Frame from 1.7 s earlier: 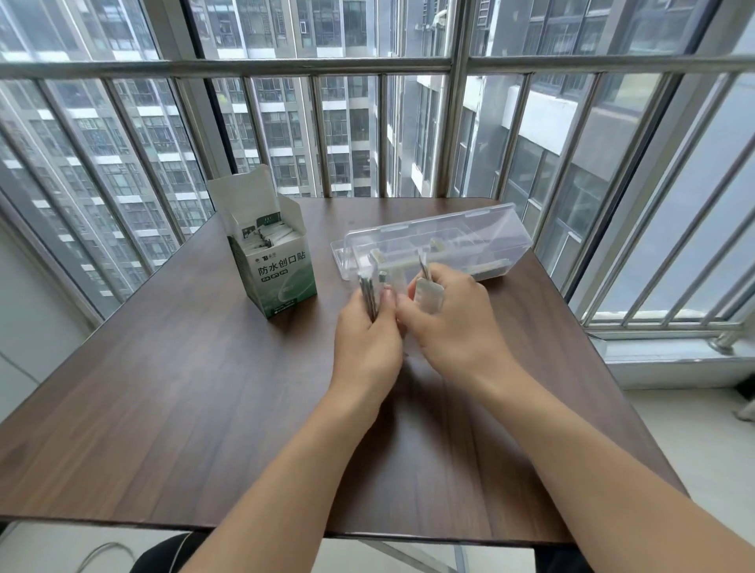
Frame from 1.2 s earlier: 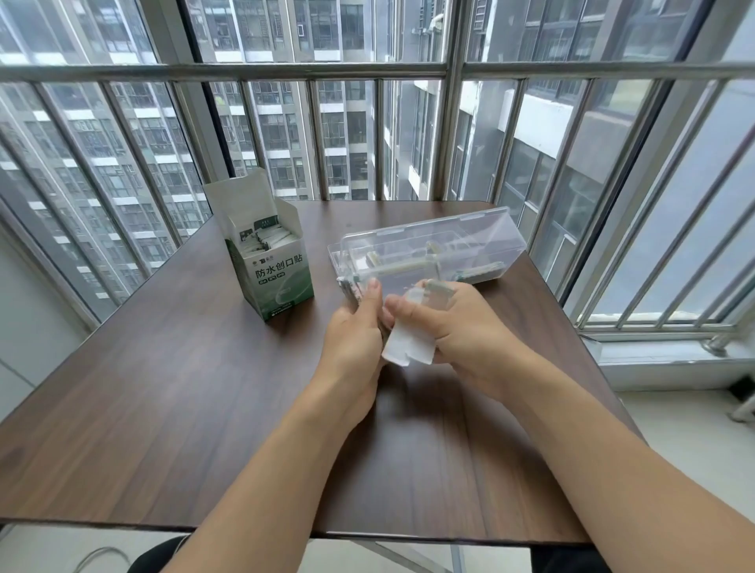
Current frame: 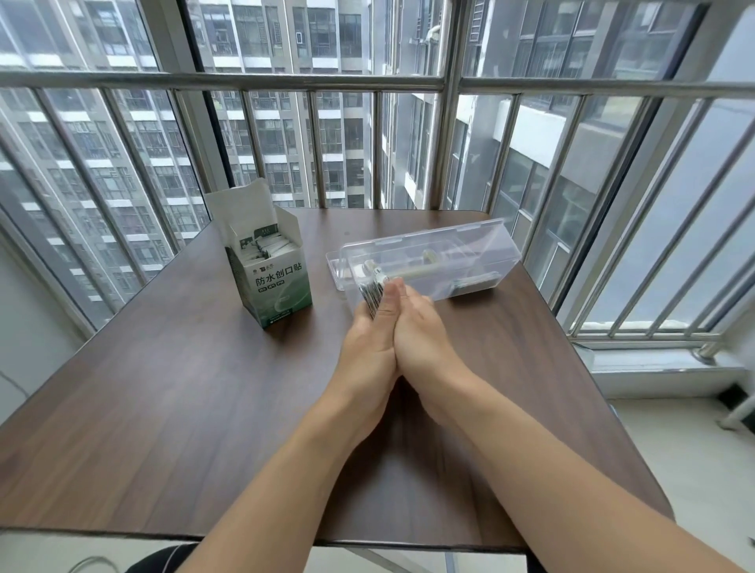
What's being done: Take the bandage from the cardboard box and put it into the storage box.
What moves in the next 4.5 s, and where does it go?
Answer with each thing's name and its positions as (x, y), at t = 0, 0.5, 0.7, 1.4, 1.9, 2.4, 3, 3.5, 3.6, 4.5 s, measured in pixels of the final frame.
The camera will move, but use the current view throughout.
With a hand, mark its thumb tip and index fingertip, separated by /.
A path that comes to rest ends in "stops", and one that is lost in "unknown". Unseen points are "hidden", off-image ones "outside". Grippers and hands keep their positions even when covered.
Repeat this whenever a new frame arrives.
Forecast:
clear plastic storage box with yellow handle: (426, 263) (426, 263) (426, 263) (426, 263) (426, 263) (426, 263) (426, 263) (426, 263) (426, 263) (425, 305)
stack of wrapped bandages: (417, 310) (405, 321) (413, 318) (414, 307) (407, 311) (419, 300) (409, 312) (495, 170) (494, 185) (481, 299)
stack of wrapped bandages: (372, 295) (378, 310) (387, 312) (378, 309) (367, 304) (358, 298) (365, 284) (377, 207) (388, 240) (413, 348)
left hand: (393, 283)/(404, 290) (396, 291)/(423, 302) (407, 287)/(443, 295) (397, 289)/(424, 285) (394, 307)/(410, 293) (380, 291)/(393, 278) (400, 291)/(415, 290) (367, 215)/(369, 216) (374, 247)/(375, 256) (366, 351)/(400, 329)
right hand: (391, 277)/(366, 299) (386, 383)/(373, 243) (389, 372)/(372, 259) (389, 356)/(374, 253) (382, 357)/(369, 258) (393, 341)/(379, 256) (388, 346)/(370, 282) (458, 163)/(475, 159) (452, 154)/(472, 159) (445, 319)/(464, 318)

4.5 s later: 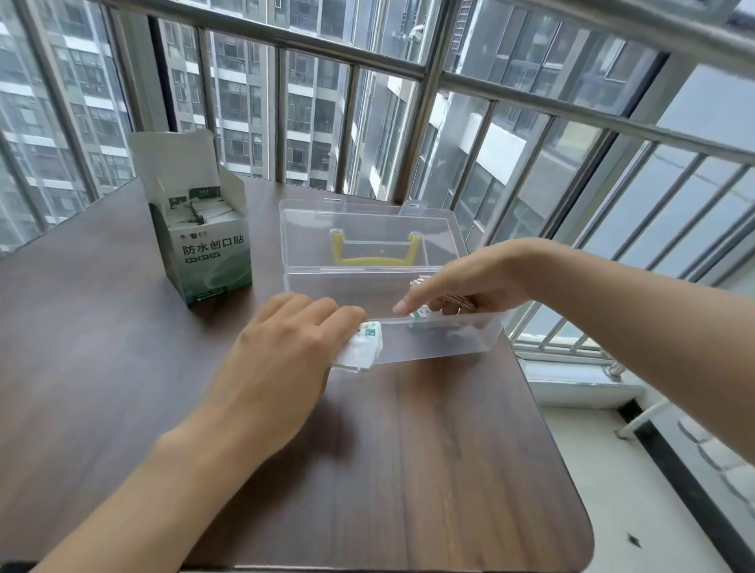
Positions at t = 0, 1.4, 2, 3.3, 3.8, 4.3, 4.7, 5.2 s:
clear plastic storage box with yellow handle: (383, 301) (371, 307) (371, 307) (379, 295) (385, 279) (384, 262) stops
stack of wrapped bandages: (436, 301) (422, 313) (414, 309) (433, 298) stops
stack of wrapped bandages: (360, 346) (353, 359) (352, 354) (297, 272) (272, 248) (341, 322) (338, 316) (325, 311)
left hand: (307, 346)/(348, 325) (303, 348)/(344, 330) (303, 344)/(347, 324) (317, 264)/(335, 267) (328, 243)/(329, 263) (353, 293)/(397, 314) (345, 285)/(384, 300) (347, 307)/(368, 295)
right hand: (397, 318)/(417, 319) (454, 286)/(467, 292) (428, 303)/(396, 307) (417, 280)/(423, 293) (413, 240)/(423, 261) (407, 227)/(419, 244) (379, 252)/(385, 218) (363, 301)/(358, 295)

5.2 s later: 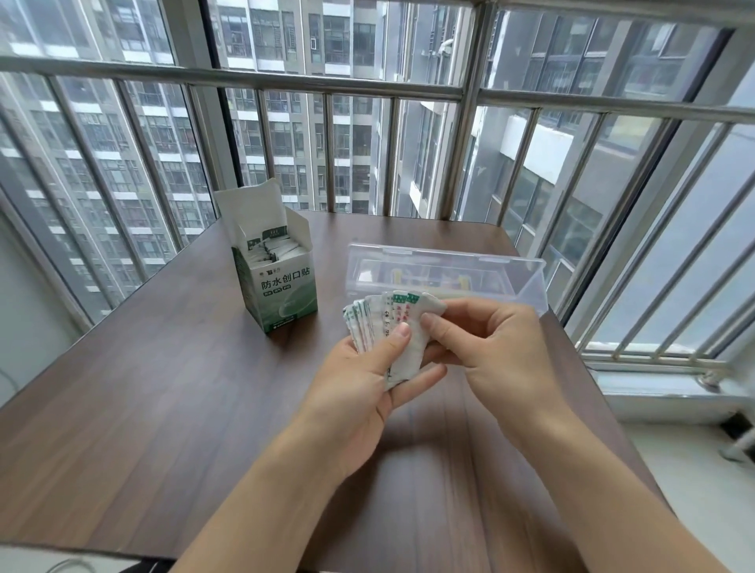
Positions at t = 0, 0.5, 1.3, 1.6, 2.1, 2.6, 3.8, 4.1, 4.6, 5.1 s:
stack of wrapped bandages: (389, 333) (385, 336) (397, 341) (403, 340) (407, 347) (408, 344) (394, 337) (397, 335) (394, 336) (400, 319)
left hand: (410, 328)/(429, 315) (414, 329)/(431, 319) (416, 331)/(430, 319) (407, 330)/(426, 319) (423, 339)/(444, 345) (425, 337)/(439, 334) (388, 313)/(411, 320) (384, 310)/(411, 317) (397, 334)/(418, 335) (397, 338)/(409, 355)
right hand: (424, 321)/(419, 315) (403, 323)/(420, 343) (418, 318)/(405, 317) (435, 318)/(414, 313) (437, 311)/(405, 328) (421, 316)/(415, 333) (409, 317)/(425, 329) (400, 320)/(422, 332) (425, 303)/(429, 328) (424, 294)/(417, 327)

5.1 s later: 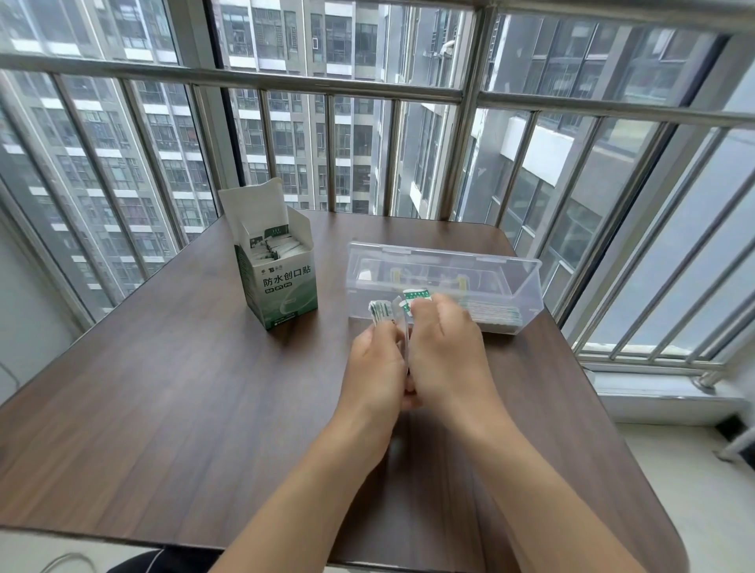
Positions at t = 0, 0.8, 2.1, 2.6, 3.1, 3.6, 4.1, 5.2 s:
stack of wrapped bandages: (399, 317) (396, 333) (394, 332) (392, 330) (406, 334) stops
left hand: (395, 335)/(407, 351) (392, 308)/(420, 308) (398, 298)/(408, 306) (377, 308)/(409, 313) (402, 323)/(435, 317) (424, 325)/(431, 319) (422, 329)/(418, 317) (397, 318)/(427, 328)
right hand: (422, 293)/(415, 325) (439, 270)/(422, 315) (395, 303)/(391, 323) (422, 296)/(423, 315) (407, 297)/(398, 317) (426, 300)/(406, 314) (432, 301)/(418, 311) (445, 298)/(434, 302)

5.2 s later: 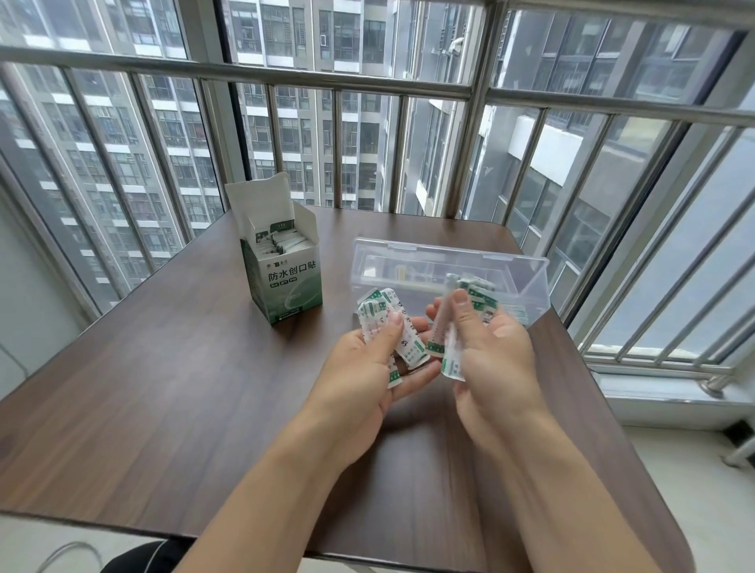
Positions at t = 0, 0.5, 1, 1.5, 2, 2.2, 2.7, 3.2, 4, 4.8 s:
clear plastic storage box with yellow handle: (449, 278) (449, 278) (449, 278) (449, 278) (449, 278) (449, 278) (449, 278) (449, 278) (449, 278) (469, 301)
stack of wrapped bandages: (410, 334) (413, 337) (415, 306) (406, 320) (444, 324) (448, 321) (445, 342) (453, 338) (468, 234) (487, 267)
left hand: (402, 314)/(432, 325) (394, 316)/(430, 328) (409, 294)/(454, 327) (443, 333)/(452, 349) (452, 289)/(477, 304) (455, 294)/(476, 301) (474, 312)/(487, 316) (460, 343)/(471, 329) (486, 233)/(496, 217) (439, 307)/(424, 302)
right hand: (451, 295)/(439, 298) (424, 311)/(422, 303) (417, 301)/(413, 330) (387, 404)/(394, 252) (415, 372)/(408, 256) (424, 374)/(409, 259) (446, 388)/(407, 306) (477, 352)/(424, 320) (475, 251)/(477, 238) (488, 264)/(504, 289)

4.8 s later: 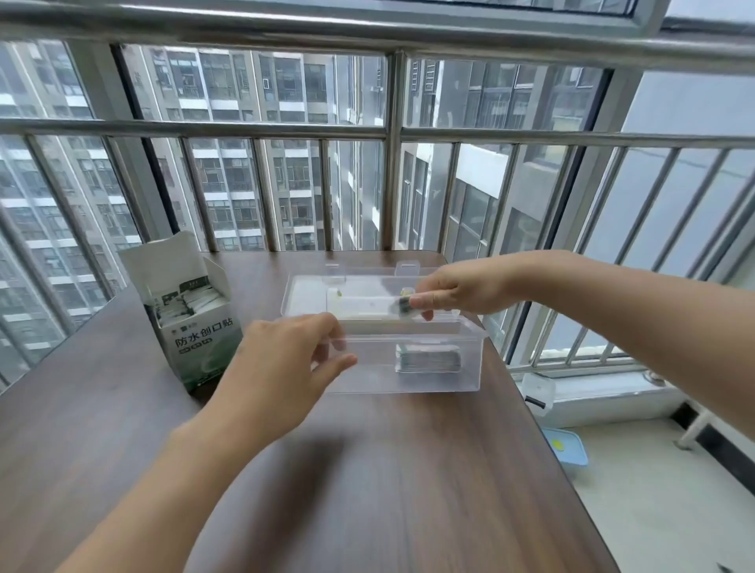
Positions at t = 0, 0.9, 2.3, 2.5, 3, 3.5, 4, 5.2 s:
clear plastic storage box with yellow handle: (380, 348) (364, 358) (367, 331) (366, 330) (371, 327) (371, 329) (377, 334) (334, 340)
stack of wrapped bandages: (407, 305) (407, 343) (421, 350) (416, 350) (417, 343) (417, 343) (417, 343) hidden
left hand: (359, 354)/(342, 352) (409, 386)/(333, 399) (432, 392)/(409, 362) (429, 396)/(404, 369) (426, 381)/(389, 373) (407, 379)/(382, 364) (371, 336)/(357, 312) (227, 363)/(122, 289)
right hand: (407, 302)/(427, 324) (408, 348)/(435, 342) (432, 361)/(437, 329) (441, 359)/(444, 352) (436, 328)/(443, 343) (422, 327)/(463, 350) (429, 308)/(438, 322) (203, 291)/(187, 289)

